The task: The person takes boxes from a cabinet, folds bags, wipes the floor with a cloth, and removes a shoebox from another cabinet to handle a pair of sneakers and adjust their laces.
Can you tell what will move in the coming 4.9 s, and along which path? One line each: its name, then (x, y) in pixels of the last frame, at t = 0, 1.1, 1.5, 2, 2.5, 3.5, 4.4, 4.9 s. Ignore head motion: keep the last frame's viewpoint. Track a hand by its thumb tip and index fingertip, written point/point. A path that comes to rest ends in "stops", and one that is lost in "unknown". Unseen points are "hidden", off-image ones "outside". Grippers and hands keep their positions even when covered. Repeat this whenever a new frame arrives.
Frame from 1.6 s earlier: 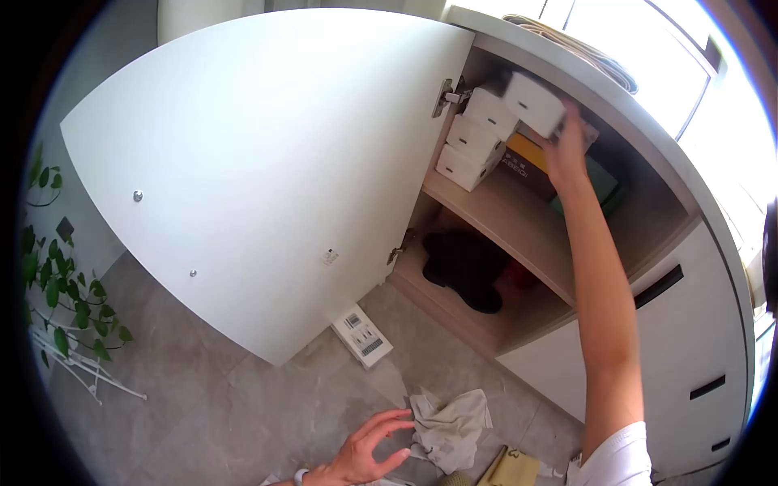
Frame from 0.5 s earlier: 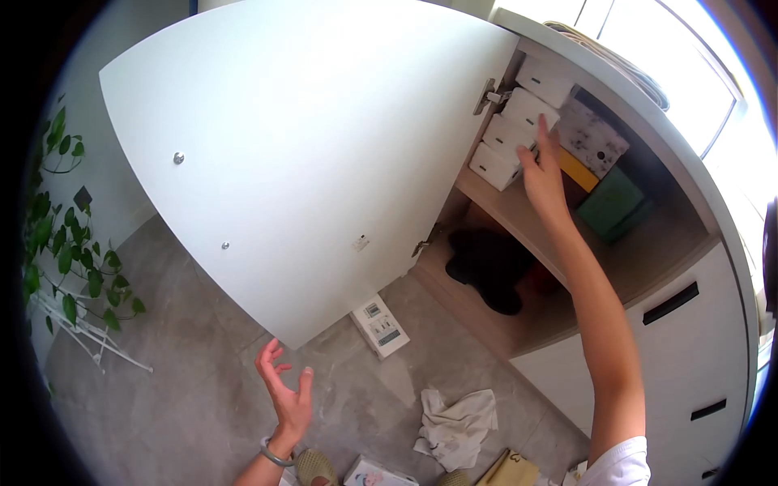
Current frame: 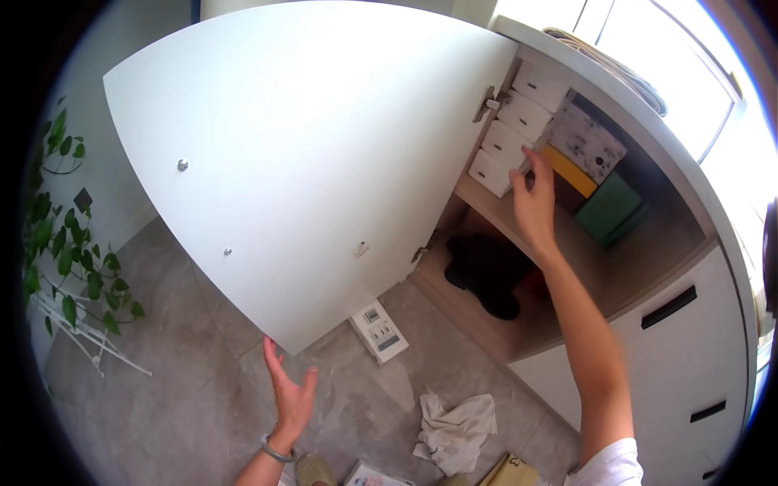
white tissue pack: (379, 332) (379, 332) (378, 333) (364, 362) (354, 383) (539, 209) (528, 197) (528, 197)
white tissue pack: hidden (286, 319) (317, 428) (367, 437) (352, 437) (368, 436) (382, 407) (401, 394)
left hand: (310, 371)/(268, 336) (299, 350)/(274, 312) (323, 453)/(294, 416) (365, 465)/(344, 420) (353, 467)/(333, 419) (366, 468)/(347, 424) (337, 433)/(367, 420) (361, 436)/(324, 376)
right hand: (516, 173)/(525, 149) (386, 361)/(385, 338) (378, 360)/(397, 327) (409, 372)/(420, 347) (377, 402)/(369, 365) (533, 236)/(551, 210) (413, 409)/(396, 360) (439, 406)/(427, 362)

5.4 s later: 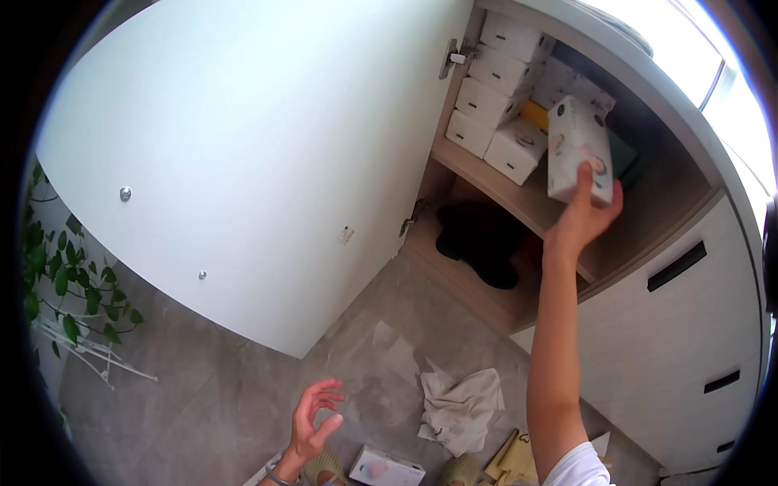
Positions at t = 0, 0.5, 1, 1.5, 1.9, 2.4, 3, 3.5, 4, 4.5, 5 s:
white tissue pack: (579, 151) (528, 127) stops
white tissue pack: (266, 473) (266, 473) (278, 478) (358, 408) (501, 272) (541, 94) stops
white tissue pack: (387, 469) (387, 469) (387, 469) (387, 469) (387, 469) (387, 469) (397, 436) (570, 224) (558, 62) (574, 77) (590, 93)
left hand: (340, 419)/(329, 382) (326, 422)/(322, 401) outside/(265, 462) (361, 440)/(355, 425) (388, 446)/(403, 431) (377, 455)/(389, 434) (379, 464)/(384, 420) (380, 426)/(360, 385) (381, 434)/(377, 406) (311, 388)/(273, 359) (302, 374)/(274, 346)
right hand: (586, 166)/(608, 176) (551, 152)/(566, 141) (454, 313)/(452, 296) (377, 412)/(362, 402) (533, 316)/(515, 283) (553, 82)/(563, 90) (435, 405)/(429, 369) (584, 271)/(614, 243) (562, 49)/(579, 59) (509, 354)/(506, 336) (460, 472)/(454, 465)

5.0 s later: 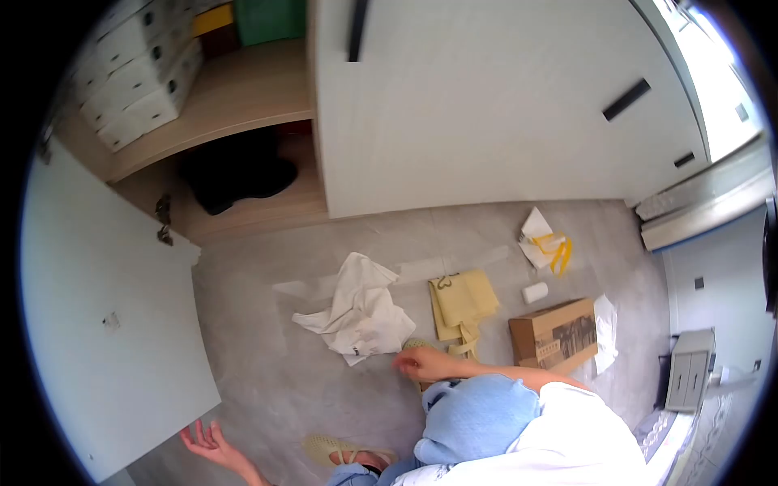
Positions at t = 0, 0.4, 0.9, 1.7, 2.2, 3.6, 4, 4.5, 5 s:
yellow tote bag: (463, 303) (463, 303) (462, 303) (354, 310) (342, 294) (332, 295) (356, 279) (385, 329) (426, 333)
left hand: (210, 426)/(182, 426) (251, 420)/(221, 403) (374, 347)/(377, 315) (347, 313)/(345, 304) (266, 283)/(277, 285) (360, 346)/(371, 326) (396, 352)/(406, 337) (381, 327)/(393, 331) (284, 293)/(306, 285)
right hand: (407, 372)/(396, 370) (414, 331)/(416, 293) (465, 293)/(460, 274) (413, 276)/(381, 276) (408, 260)/(397, 262) (389, 297)/(344, 303) (429, 298)/(407, 295) (439, 355)/(433, 348) (496, 410)/(483, 404)

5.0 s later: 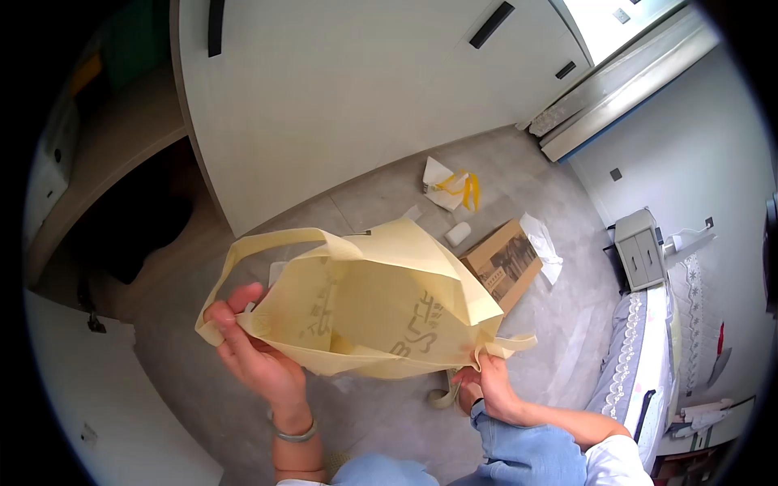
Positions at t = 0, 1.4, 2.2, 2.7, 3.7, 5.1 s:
yellow tote bag: (371, 304) (356, 277) stops
white tote bag with yellow handles: (447, 186) (447, 186) (399, 290) (385, 263) (385, 277) (390, 259)
left hand: (213, 319)/(232, 301) (418, 351)/(414, 334) (418, 269)/(379, 238) (424, 288)/(429, 249) (419, 338)/(434, 309) (420, 270)/(417, 260)
right hand: (476, 351)/(460, 352) (447, 201)/(445, 192) (450, 270)/(438, 266) (465, 257)/(456, 247) (451, 265)/(437, 271) (429, 280)/(426, 271)

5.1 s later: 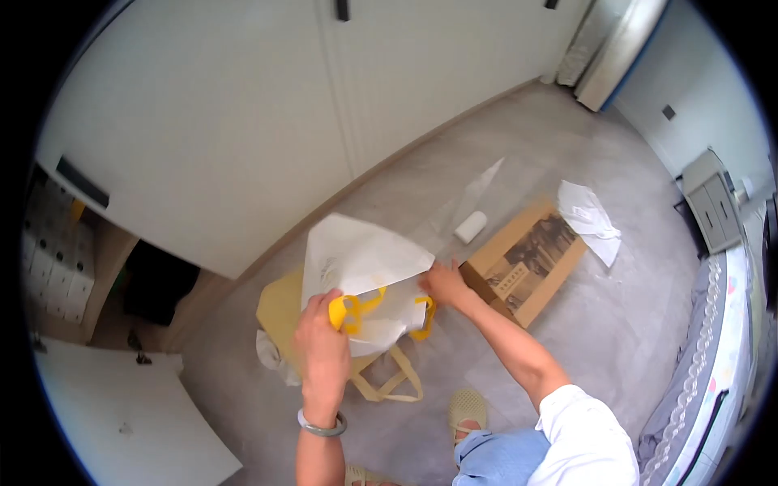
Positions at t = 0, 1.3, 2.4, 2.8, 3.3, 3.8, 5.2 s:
white tote bag with yellow handles: (365, 279) (381, 308) (365, 289) (344, 263) (378, 241) (425, 245) (392, 288)
brown cardboard shoebox: (525, 264) (495, 330) (479, 322) (451, 355) (466, 364) (458, 367) (450, 376)
left hand: (336, 308)/(338, 295) (337, 309)/(338, 305) (339, 288)/(340, 284) (360, 291)/(358, 270) (424, 343)/(408, 308) (374, 351)/(356, 313) (413, 348)/(412, 332)
right hand: (426, 292)/(425, 281) (536, 322)/(543, 319) (538, 355)/(549, 296) (477, 389)/(490, 324) (482, 338)/(497, 294) (507, 322)/(493, 307) (460, 309)/(448, 318)

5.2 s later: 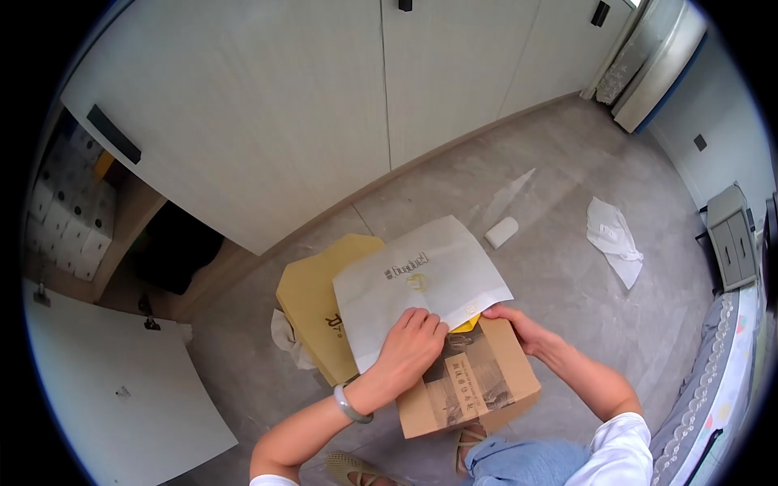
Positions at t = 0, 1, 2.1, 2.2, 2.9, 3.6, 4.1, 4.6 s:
yellow tote bag: (315, 304) (315, 304) (315, 304) (315, 304) (315, 304) (315, 304) (315, 304) (285, 348)
white tote bag with yellow handles: (419, 282) (404, 296) (438, 289) (443, 292) (435, 319) (464, 262) (548, 355) (549, 370)
brown cardboard shoebox: (466, 377) (466, 376) (423, 294) (423, 282) (498, 297) (512, 276) (608, 338) (595, 370)
left hand: (437, 343)/(439, 327) (514, 430)/(532, 385) (434, 328)/(440, 225) (434, 316)/(429, 206) (512, 236)/(503, 186) (429, 341)/(443, 287) (326, 369)/(345, 353) (320, 388)/(330, 373)
right hand: (487, 311)/(472, 319) (491, 311)/(473, 322) (444, 347)/(437, 343) (479, 327)/(464, 329) (551, 277)/(510, 220) (599, 230)/(562, 197) (673, 301)/(654, 290) (611, 329)/(624, 294)

